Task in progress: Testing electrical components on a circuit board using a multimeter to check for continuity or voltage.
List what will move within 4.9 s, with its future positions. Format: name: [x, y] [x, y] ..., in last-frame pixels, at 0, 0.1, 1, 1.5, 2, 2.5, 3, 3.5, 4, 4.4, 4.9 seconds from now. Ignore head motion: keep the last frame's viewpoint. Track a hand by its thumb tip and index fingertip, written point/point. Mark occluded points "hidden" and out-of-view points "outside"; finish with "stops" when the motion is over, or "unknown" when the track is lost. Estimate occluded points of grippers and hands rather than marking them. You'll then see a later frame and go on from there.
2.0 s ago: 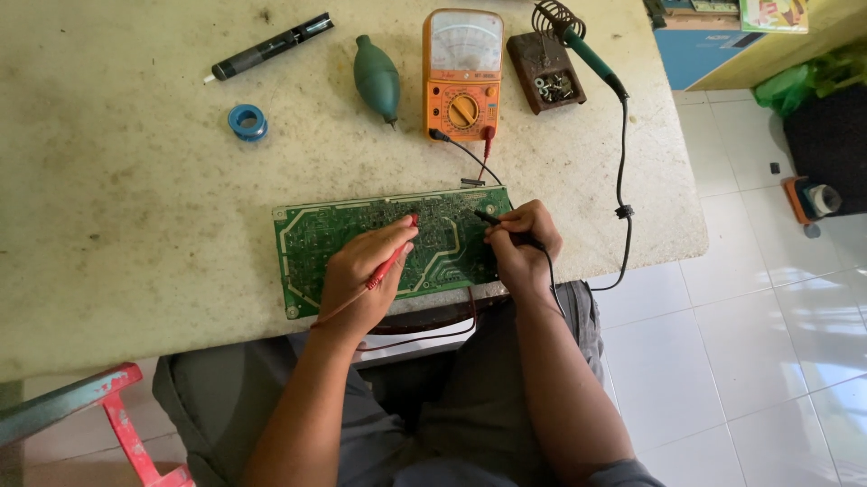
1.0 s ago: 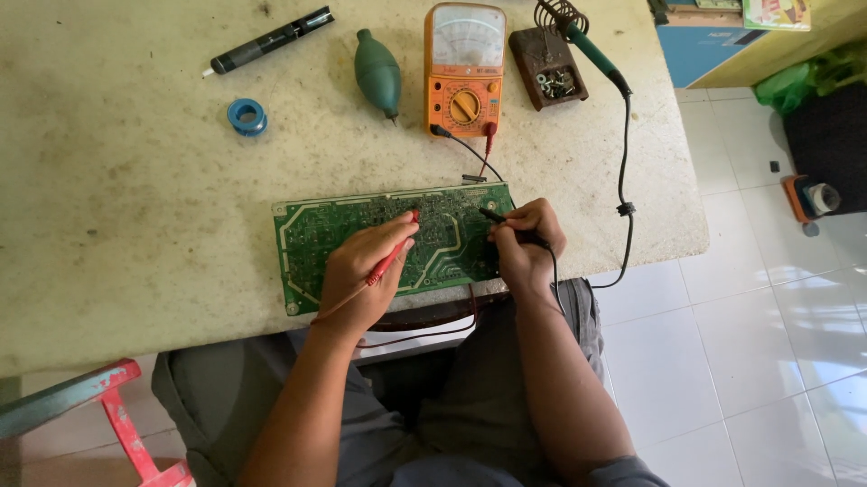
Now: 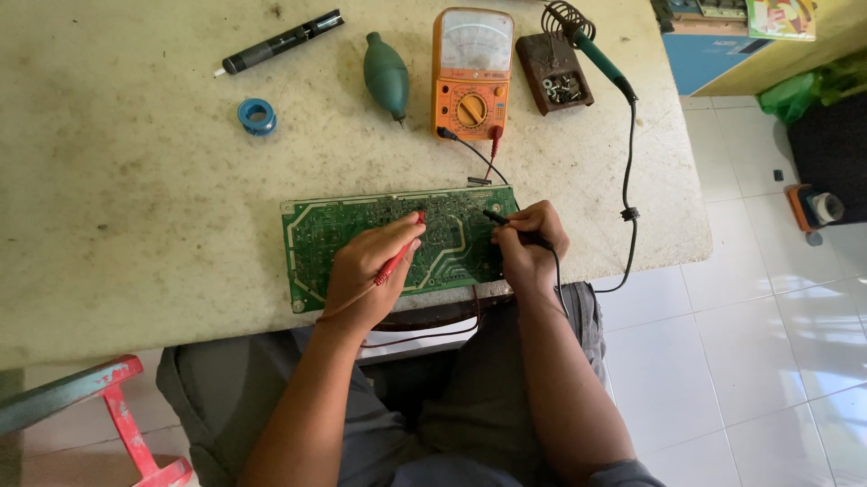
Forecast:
black multimeter probe: [519, 230] [520, 230] [518, 230] [518, 229] [518, 230] [524, 224] [489, 219] stops
right hand: [505, 227]/[516, 233] [503, 225]/[514, 231] [504, 227]/[514, 231] [504, 226]/[513, 230] [509, 225]/[516, 229] [509, 220]/[519, 225] [477, 216]/[483, 217] stops

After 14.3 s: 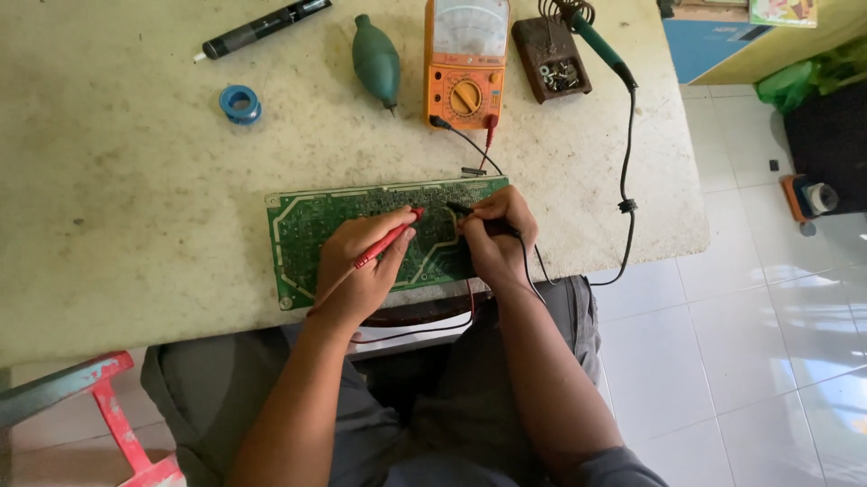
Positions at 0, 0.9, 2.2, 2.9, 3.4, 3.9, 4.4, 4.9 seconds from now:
right hand: [478, 215]/[486, 217] [482, 219]/[488, 224] [475, 216]/[481, 220] [475, 217]/[479, 219] [474, 217]/[480, 220] [472, 219]/[475, 220] [465, 218]/[464, 221] [471, 233]/[475, 237]

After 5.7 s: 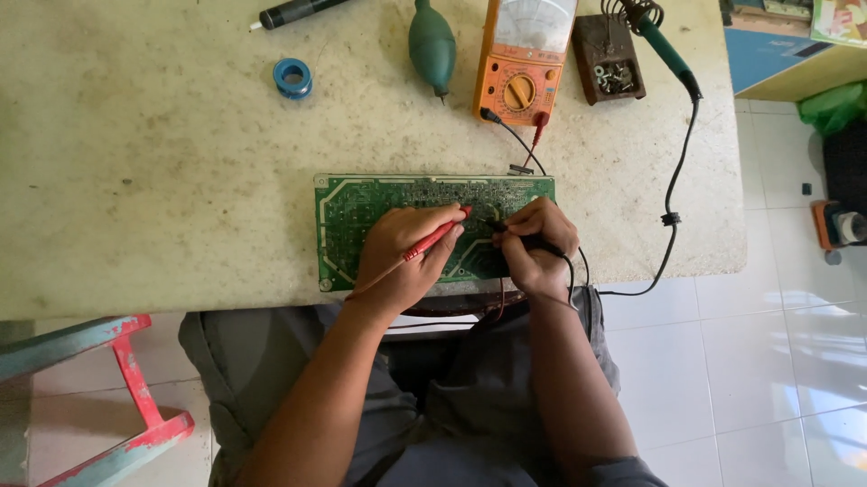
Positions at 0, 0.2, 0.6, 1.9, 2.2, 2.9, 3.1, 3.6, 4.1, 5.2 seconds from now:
left hand: [457, 228]/[468, 216] [457, 226]/[469, 215] [449, 232]/[457, 227] stops
right hand: [512, 232]/[514, 236] [513, 231]/[515, 235] [518, 226]/[519, 228] [513, 226]/[519, 229] [511, 227]/[517, 229] [513, 235]/[523, 238] [514, 234]/[521, 236] [515, 234]/[517, 238] [514, 235]/[517, 239] [524, 236]/[531, 241]

